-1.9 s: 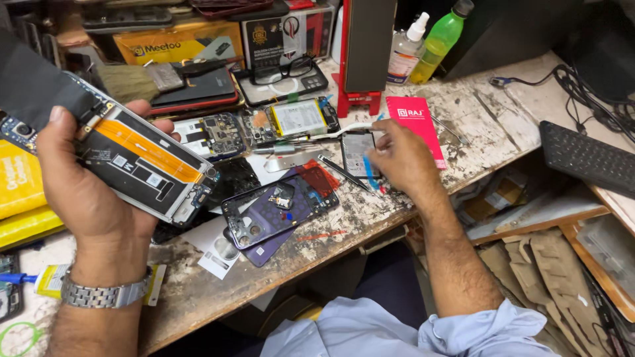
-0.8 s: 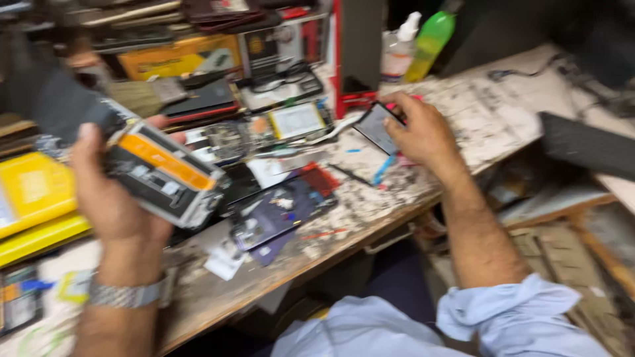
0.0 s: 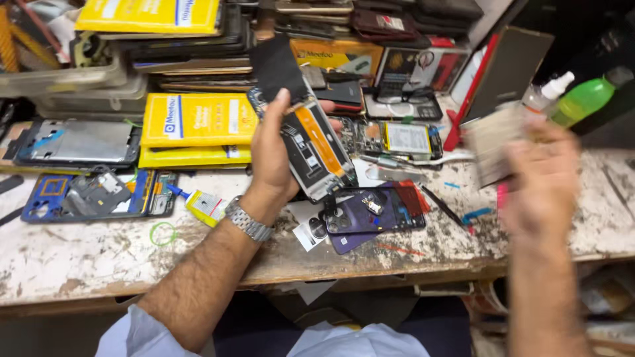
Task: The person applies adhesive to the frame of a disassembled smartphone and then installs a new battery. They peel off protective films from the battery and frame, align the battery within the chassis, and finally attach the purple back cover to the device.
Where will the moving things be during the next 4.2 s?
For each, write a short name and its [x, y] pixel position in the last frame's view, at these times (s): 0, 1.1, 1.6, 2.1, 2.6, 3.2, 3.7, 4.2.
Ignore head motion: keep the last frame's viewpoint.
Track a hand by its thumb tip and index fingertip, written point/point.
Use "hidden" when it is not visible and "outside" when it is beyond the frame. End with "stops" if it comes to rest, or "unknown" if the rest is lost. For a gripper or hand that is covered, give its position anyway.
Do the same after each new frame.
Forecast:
opened smartphone chassis with black flap: [306, 139] [308, 146] [316, 151] [315, 149] [311, 157] [323, 167] stops
phone battery with white label: [496, 144] [322, 161] [327, 164] [321, 167] [322, 177] [328, 179] stops
left hand: [280, 92]/[328, 106] [305, 121]/[334, 115] [319, 136]/[339, 116] [313, 135]/[329, 112] [304, 131]/[335, 123] [316, 126]/[341, 136] [317, 126]/[335, 139] [321, 128]/[338, 133]
right hand: [508, 148]/[527, 127] [333, 164]/[345, 144] [334, 171]/[345, 148] [351, 192]/[352, 151] [350, 175]/[357, 147] [344, 125]/[348, 118] [343, 147]/[340, 136] [342, 148]/[339, 138]

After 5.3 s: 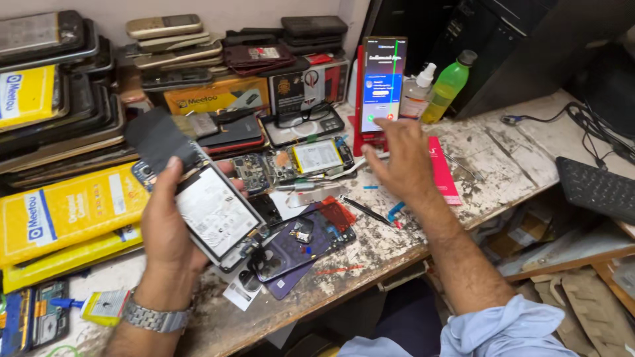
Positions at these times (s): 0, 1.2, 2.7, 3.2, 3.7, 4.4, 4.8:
opened smartphone chassis with black flap: [205, 203] [206, 199] [178, 214] [181, 215] [184, 217] stops
phone battery with white label: [215, 211] [216, 208] [188, 225] [191, 224] [191, 228] stops
left hand: [172, 161]/[212, 160] [173, 163]/[208, 157] [140, 174]/[185, 174] [132, 167]/[178, 164] [128, 170]/[180, 158] [128, 171]/[183, 157] [129, 170]/[186, 160]
right hand: [366, 149]/[378, 118] [356, 122]/[414, 76] outside [206, 192]/[183, 179] [207, 188]/[189, 178] [204, 190]/[190, 179] [203, 191]/[186, 182]

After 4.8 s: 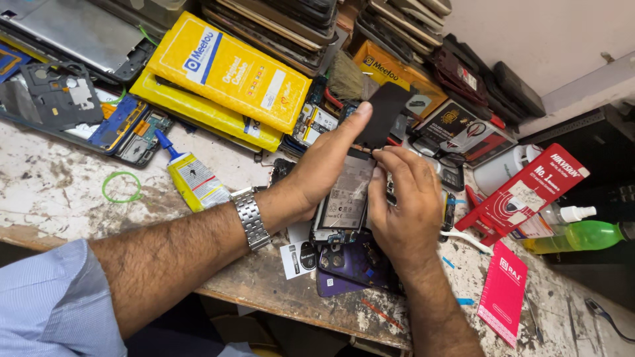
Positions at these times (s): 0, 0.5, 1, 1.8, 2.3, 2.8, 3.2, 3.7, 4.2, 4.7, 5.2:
opened smartphone chassis with black flap: [349, 178] [348, 180] [346, 182] [345, 180] [349, 183] [337, 137] [349, 133] [362, 125] [363, 128] [344, 137] [354, 128]
phone battery with white label: [347, 192] [346, 192] [345, 194] [344, 192] [348, 192] [340, 149] [352, 145] [365, 137] [366, 140] [349, 144] [357, 141]
left hand: [360, 109]/[393, 137] [359, 108]/[392, 132] [364, 111]/[392, 140] [357, 105]/[388, 140] [353, 103]/[384, 141] [348, 85]/[363, 105] [366, 118]/[372, 116] [365, 138]/[371, 114] [359, 135]/[365, 110] [340, 144]/[346, 112] [352, 145]/[358, 114]
right hand: [379, 170]/[380, 154] [380, 170]/[383, 155] [376, 170]/[378, 155] [376, 171]/[378, 156] [383, 174]/[377, 156] [377, 176]/[390, 148] [375, 176]/[385, 143] [391, 170]/[405, 141] [481, 290]/[443, 278] outside/[365, 350] [583, 305]/[526, 250]

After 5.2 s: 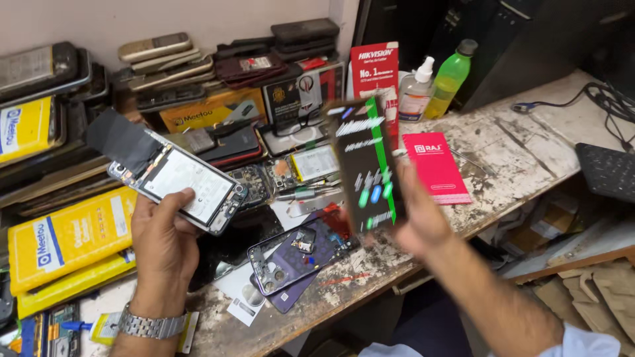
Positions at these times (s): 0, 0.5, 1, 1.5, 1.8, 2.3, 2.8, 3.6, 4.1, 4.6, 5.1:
opened smartphone chassis with black flap: [179, 181] [190, 176] [209, 180] [210, 180] [212, 184] [210, 185] [212, 184] [207, 187] [202, 184] [195, 180] [204, 188]
phone battery with white label: [190, 186] [201, 183] [217, 185] [217, 183] [220, 189] [218, 189] [219, 186] [211, 188] [208, 187] [205, 185] [208, 189]
smartphone with green line on screen: [367, 167] [409, 83] [382, 96] [364, 111] stops
black plastic phone frame: [303, 253] [303, 253] [303, 253] [303, 253] [303, 253] [303, 253] [303, 253] [303, 253] [297, 243] stops
small black and silver speaker module: [304, 240] [304, 240] [304, 240] [304, 240] [297, 245] hidden hidden [312, 229] hidden hidden hidden
left hand: [187, 194]/[172, 170] [200, 189]/[188, 167] [210, 192]/[202, 172] [214, 189]/[206, 169] [219, 194]/[209, 174] [216, 196]/[208, 174] [209, 193]/[201, 172] [207, 193]/[198, 172] [205, 194]/[196, 171] [202, 189]/[192, 163] [197, 190]/[194, 178]
right hand: [409, 160]/[363, 152] [433, 81]/[418, 76] [401, 85]/[399, 87] [391, 117]/[399, 100] [305, 250]/[300, 236] [301, 259]/[292, 243] [301, 251]/[298, 232] [299, 252]/[290, 231] [303, 247]/[295, 234] [306, 244]/[299, 234] [297, 247]/[301, 237]

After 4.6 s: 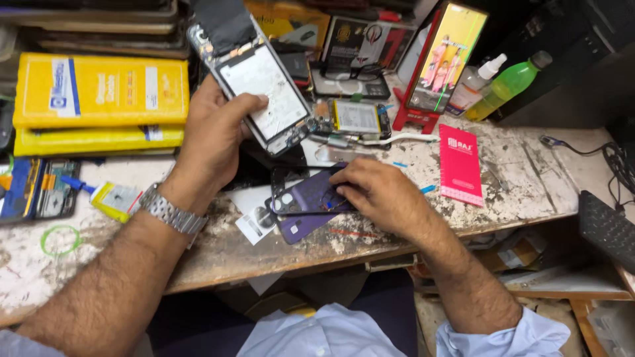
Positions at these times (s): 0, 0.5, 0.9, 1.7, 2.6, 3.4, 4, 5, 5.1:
opened smartphone chassis with black flap: [256, 87] [260, 100] [264, 101] [259, 98] [264, 104] [261, 87] [260, 85] [263, 100] [267, 101]
small black and silver speaker module: hidden hidden hidden [348, 185] [349, 181] [369, 160] [373, 166] [349, 183] [346, 184]
left hand: [262, 99]/[257, 69] [255, 99]/[252, 86] [256, 98]/[256, 87] [256, 99]/[252, 80] [256, 100]/[254, 83] [263, 96]/[258, 71] [261, 96]/[258, 71] [260, 98]/[255, 77] [260, 98]/[256, 80]
right hand: [341, 193]/[336, 181] [329, 194]/[335, 186] [327, 203]/[338, 184] [349, 185]/[349, 178] [345, 181]/[351, 174] [379, 166]/[379, 161] [380, 169]/[379, 158] [348, 185]/[340, 170] [349, 185]/[339, 173]

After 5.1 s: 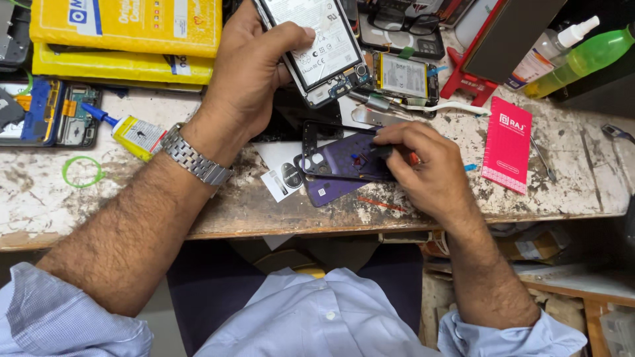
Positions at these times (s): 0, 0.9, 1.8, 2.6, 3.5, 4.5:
opened smartphone chassis with black flap: [312, 38] [311, 38] [300, 19] [306, 34] [311, 34] [324, 30]
phone battery with white label: [316, 41] [316, 41] [309, 32] [314, 46] [318, 43] [330, 44]
small black and silver speaker module: [385, 150] [387, 145] [417, 125] [334, 97] [325, 110] [330, 94]
left hand: [305, 32]/[302, 8] [306, 34]/[304, 13] [307, 40]/[303, 3] [312, 50]/[310, 17] [317, 51]/[314, 21] [327, 52]/[324, 20]
right hand: [388, 151]/[379, 137] [380, 150]/[375, 134] [419, 120]/[399, 102] [357, 88]/[350, 75] [340, 102]/[344, 84] [340, 93]/[369, 19]

